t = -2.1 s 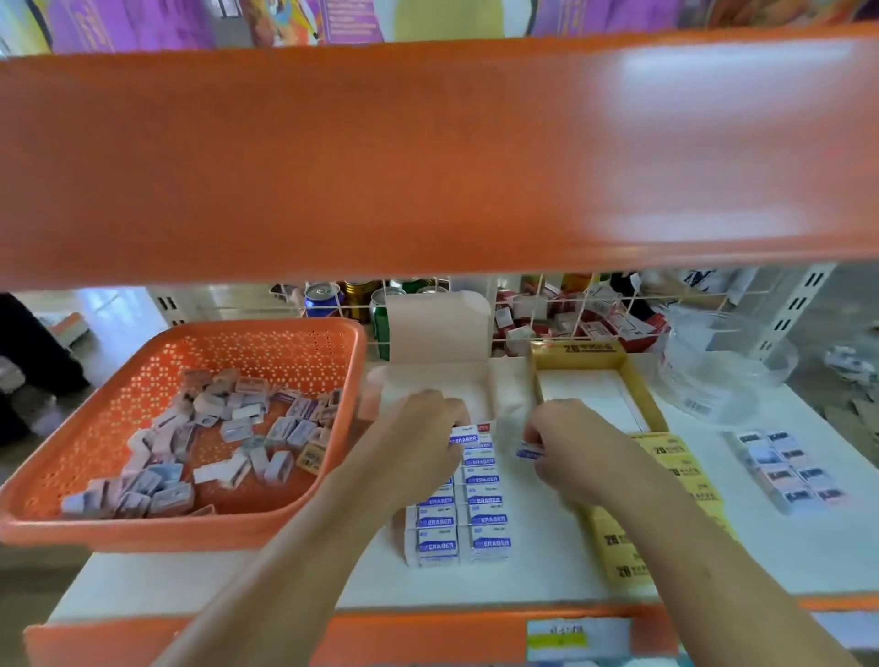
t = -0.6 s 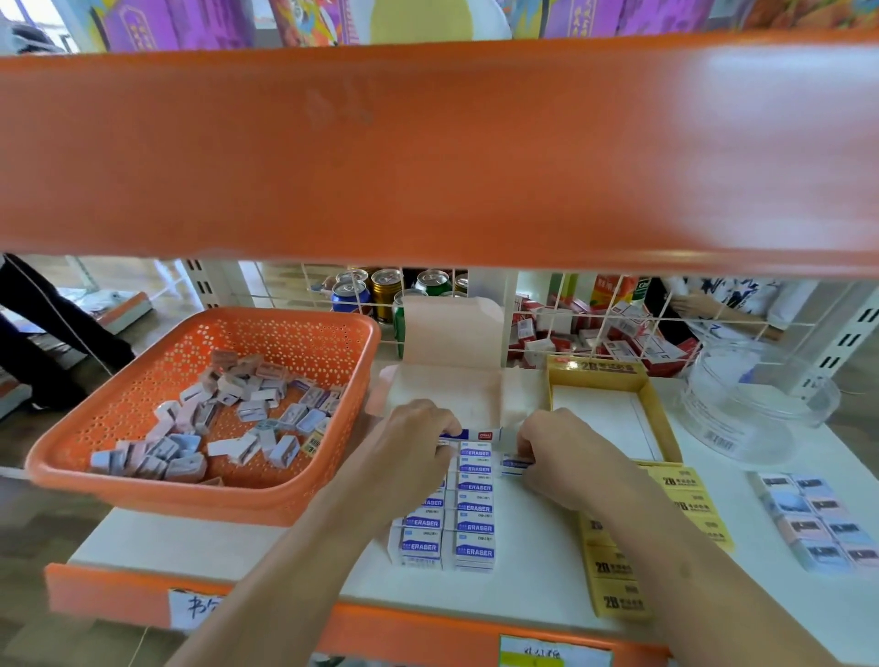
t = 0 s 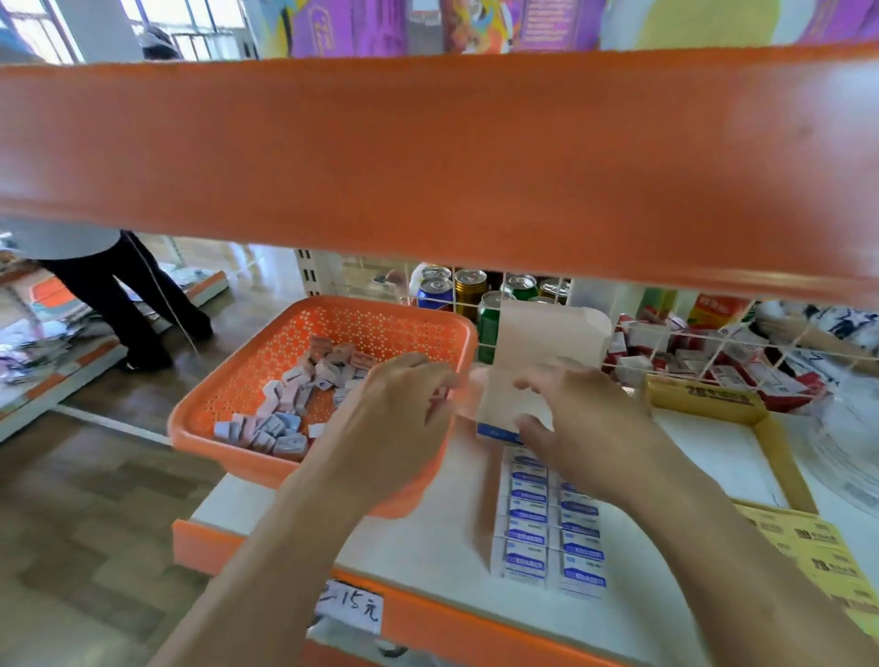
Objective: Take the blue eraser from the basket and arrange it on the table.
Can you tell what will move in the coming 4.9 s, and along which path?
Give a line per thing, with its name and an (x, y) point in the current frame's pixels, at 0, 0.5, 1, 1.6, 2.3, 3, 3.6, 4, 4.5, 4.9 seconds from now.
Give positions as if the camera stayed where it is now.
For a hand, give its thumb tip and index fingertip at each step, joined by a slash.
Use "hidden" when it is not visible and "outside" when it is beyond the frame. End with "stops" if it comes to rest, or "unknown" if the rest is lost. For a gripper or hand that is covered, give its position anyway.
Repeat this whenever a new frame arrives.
blue and white eraser: hidden hidden hidden hidden (338, 373) (500, 380) (571, 459) (570, 456) (585, 459) (620, 486)
blue and white eraser: hidden hidden hidden (386, 363) (373, 355) (567, 373) (628, 473) (623, 481) stops
left hand: (438, 390)/(452, 378) (283, 384)/(303, 379) (293, 385)/(326, 373) (308, 388)/(329, 381) (331, 387)/(346, 353) (486, 386)/(500, 369) (568, 466)/(581, 446) (570, 458)/(578, 432) (590, 464)/(595, 434) (619, 490)/(628, 468)
right hand: (504, 403)/(492, 369) (411, 379)/(400, 373) (408, 398)/(402, 387) (368, 369)/(394, 366) (347, 382)/(381, 378) (552, 376)/(542, 384) (639, 473)/(629, 454) (636, 472)/(626, 471) (634, 473)/(621, 435) (630, 500)/(625, 486)

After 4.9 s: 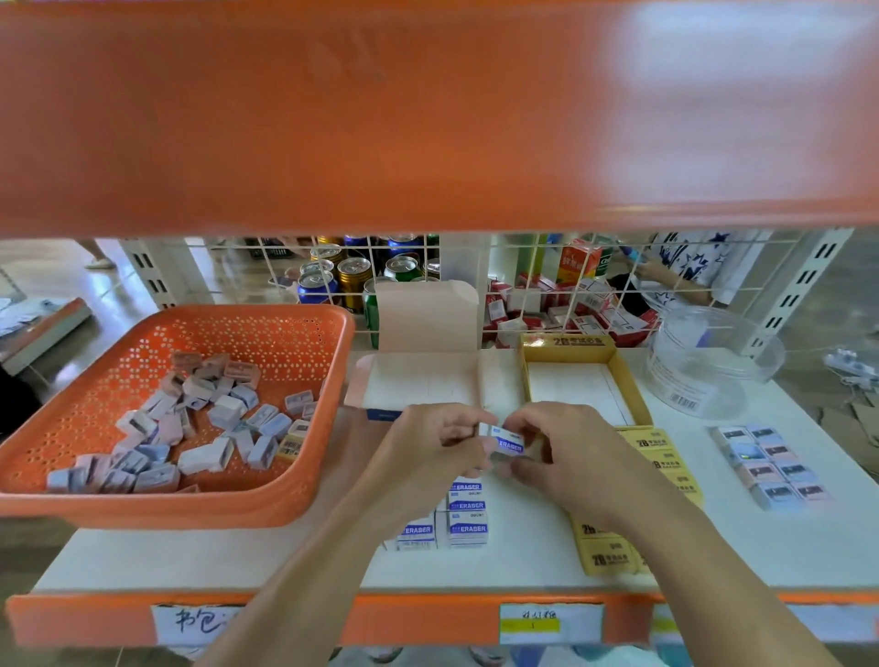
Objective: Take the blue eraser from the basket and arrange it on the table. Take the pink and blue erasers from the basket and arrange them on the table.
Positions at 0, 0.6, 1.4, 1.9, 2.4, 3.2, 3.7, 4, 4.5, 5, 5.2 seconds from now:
blue and white eraser: (501, 439) (510, 473) (496, 460) (499, 460) stops
small pastel eraser with dark label: hidden hidden hidden hidden hidden (155, 358) (529, 400) (745, 437) (838, 522) (848, 534) (846, 533)
small blue eraser with dark label: hidden hidden hidden hidden hidden (166, 339) (602, 408) (805, 463) outside outside outside
left hand: (492, 443)/(499, 421) (434, 430)/(440, 415) (438, 418)/(446, 388) (160, 428)/(175, 417) (154, 452)/(167, 450) (212, 348)/(230, 357) (518, 391)/(546, 395) (747, 451)/(731, 427) (836, 523)/(811, 490) (833, 539)/(811, 507) (832, 540)/(803, 504)
right hand: (501, 449)/(496, 438) (536, 456)/(517, 448) (475, 418)/(482, 410) (245, 398)/(249, 381) (267, 440)/(265, 438) (231, 342)/(271, 369) (578, 421)/(572, 396) (737, 482)/(741, 439) (840, 545)/(849, 536) (849, 549)/(857, 534) (854, 545)/(852, 529)

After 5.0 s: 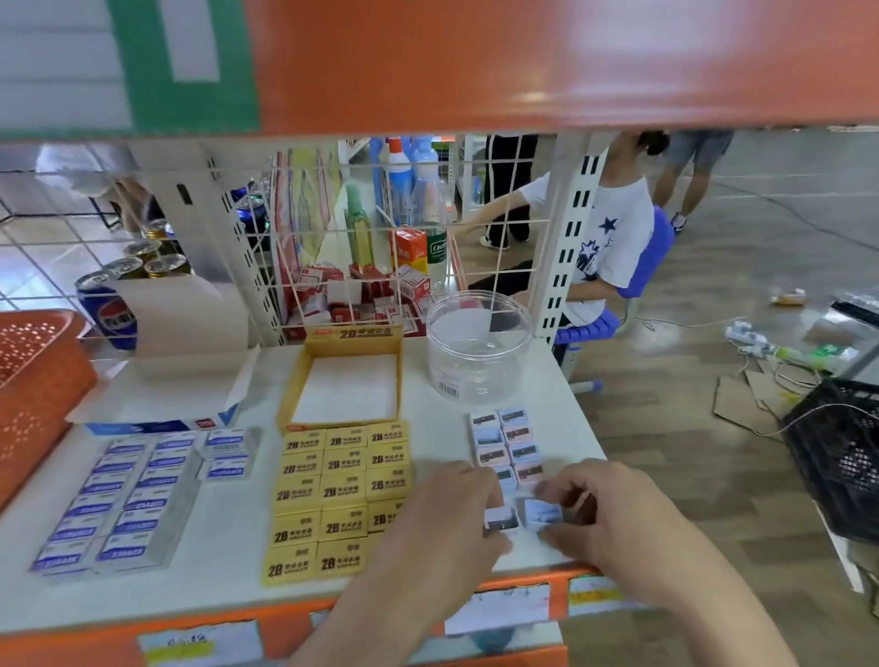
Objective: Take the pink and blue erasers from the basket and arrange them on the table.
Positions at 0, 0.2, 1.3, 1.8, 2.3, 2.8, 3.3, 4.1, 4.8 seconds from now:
small pastel eraser with dark label: (500, 518) (499, 517) (501, 504) stops
small blue eraser with dark label: (541, 513) (547, 515) (541, 500) stops
small pastel eraser with dark label: hidden hidden hidden hidden hidden hidden hidden outside (341, 416)
small pink eraser with dark label: hidden hidden hidden hidden hidden hidden hidden outside (439, 419)
left hand: (518, 522)/(509, 491) (519, 522)/(504, 488) (514, 504)/(499, 494) (512, 496)/(495, 490) (208, 440)/(199, 379) outside outside outside (358, 406)/(371, 390)
right hand: (541, 529)/(541, 514) (544, 525)/(540, 510) (538, 512)/(545, 498) (535, 506)/(545, 486) (263, 444)/(263, 380) outside outside outside (440, 447)/(430, 427)

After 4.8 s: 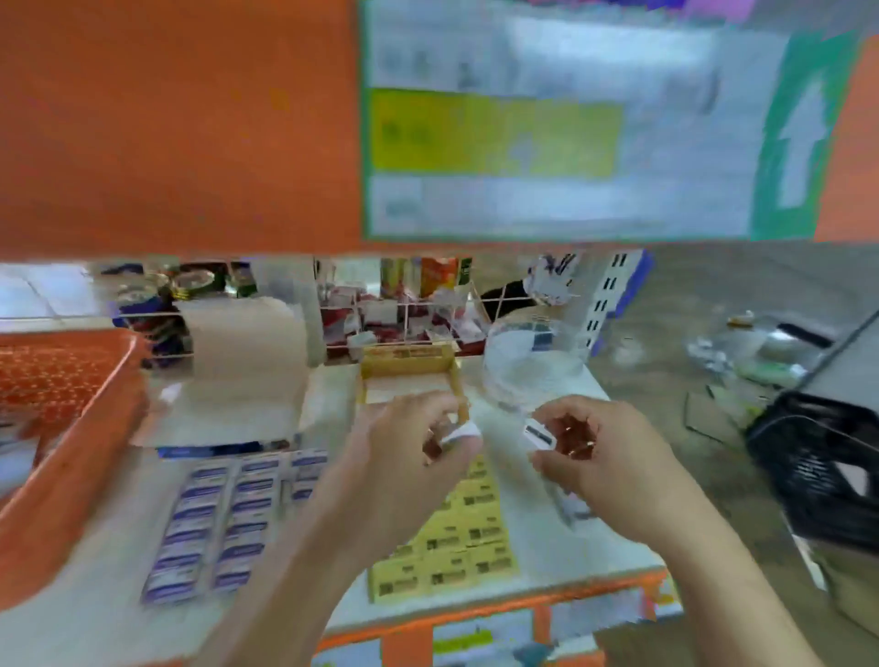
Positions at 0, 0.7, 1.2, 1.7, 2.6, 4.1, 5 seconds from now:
small pastel eraser with dark label: (461, 433) (549, 430) (560, 417) (621, 434) (608, 444) hidden hidden
small pink eraser with dark label: (538, 435) (610, 434) (594, 426) stops
small pastel eraser with dark label: hidden hidden hidden hidden hidden outside (491, 439)
small pastel eraser with dark label: hidden hidden hidden hidden hidden outside (540, 433)
left hand: (483, 424)/(484, 409) (568, 436)/(567, 404) (568, 416)/(568, 391) (591, 421)/(591, 399) (556, 423)/(536, 392) outside (499, 442)/(507, 435)
right hand: (539, 461)/(535, 443) (619, 440)/(593, 422) (606, 433)/(580, 406) (631, 453)/(631, 443) (613, 440)/(603, 415) outside (536, 455)/(537, 435)

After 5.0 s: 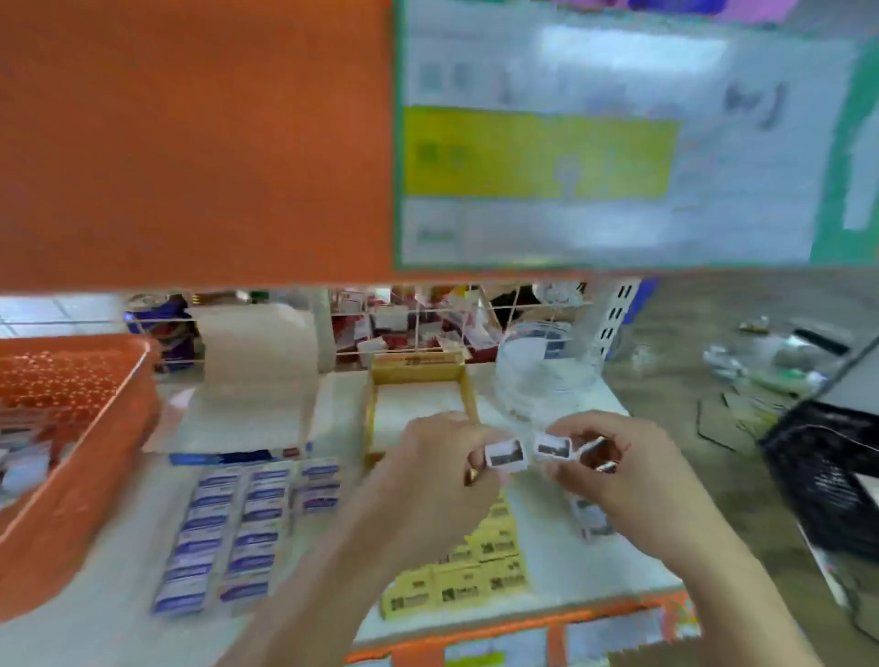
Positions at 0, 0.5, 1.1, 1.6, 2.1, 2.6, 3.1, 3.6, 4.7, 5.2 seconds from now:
small pastel eraser with dark label: (505, 455) (599, 473) (640, 485) (648, 500) (646, 496) stops
small pastel eraser with dark label: (554, 447) (647, 478) (638, 476) stops
small pastel eraser with dark label: hidden hidden hidden hidden hidden hidden hidden hidden (8, 493) outside
left hand: (512, 456)/(521, 449) (603, 475)/(589, 498) (637, 490)/(635, 493) (599, 467)/(591, 430) (609, 488)/(591, 465) (426, 464)/(400, 382) outside outside outside outside
right hand: (550, 469)/(551, 449) (652, 495)/(654, 482) (656, 513)/(662, 501) (653, 518)/(661, 503) (655, 518)/(655, 495) (442, 482)/(438, 406) outside (58, 474)/(46, 467) (29, 475)/(42, 473) outside

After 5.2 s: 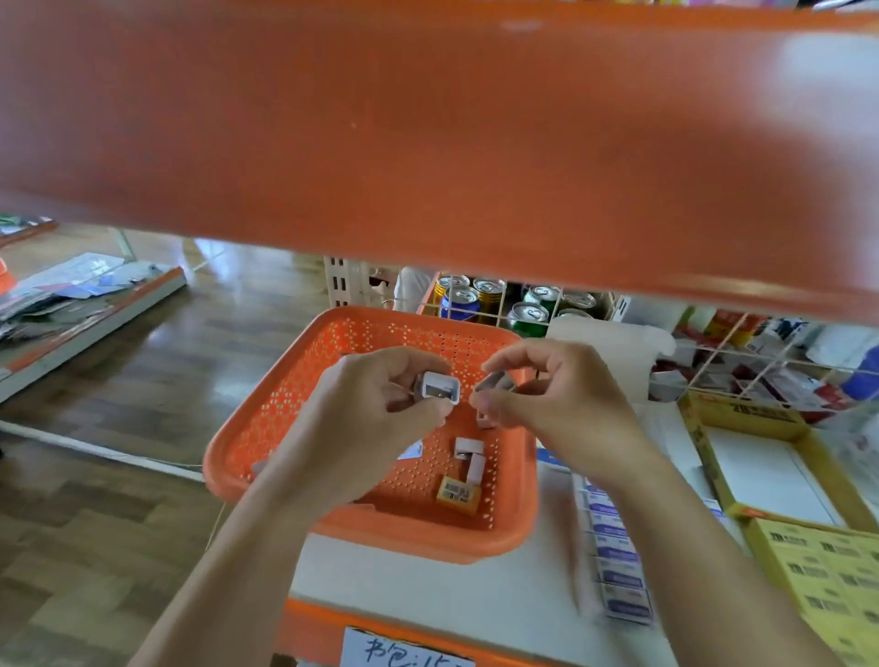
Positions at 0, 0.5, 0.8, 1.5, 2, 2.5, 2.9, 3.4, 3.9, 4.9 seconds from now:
small pastel eraser with dark label: (439, 388) (809, 514) outside outside outside stops
small pastel eraser with dark label: (492, 384) outside outside outside outside hidden hidden hidden hidden outside
small pale eraser with dark label: (373, 462) (373, 462) (373, 462) (373, 462) (373, 462) (373, 462) (373, 462) (373, 462) (381, 462) (695, 491)
small blue eraser with dark label: (409, 448) (409, 448) (409, 448) (409, 448) (409, 448) (409, 448) (409, 448) (409, 448) (409, 448) (709, 498)
left hand: (461, 404)/(470, 375) outside outside outside outside outside (785, 581)/(733, 498) (359, 433)/(374, 419) (372, 453)/(364, 450) (749, 525)/(761, 497)
right hand: (480, 403)/(488, 380) outside outside outside outside outside (825, 543)/(780, 458) (457, 425)/(448, 410) (469, 432)/(452, 428) (699, 525)/(710, 499)

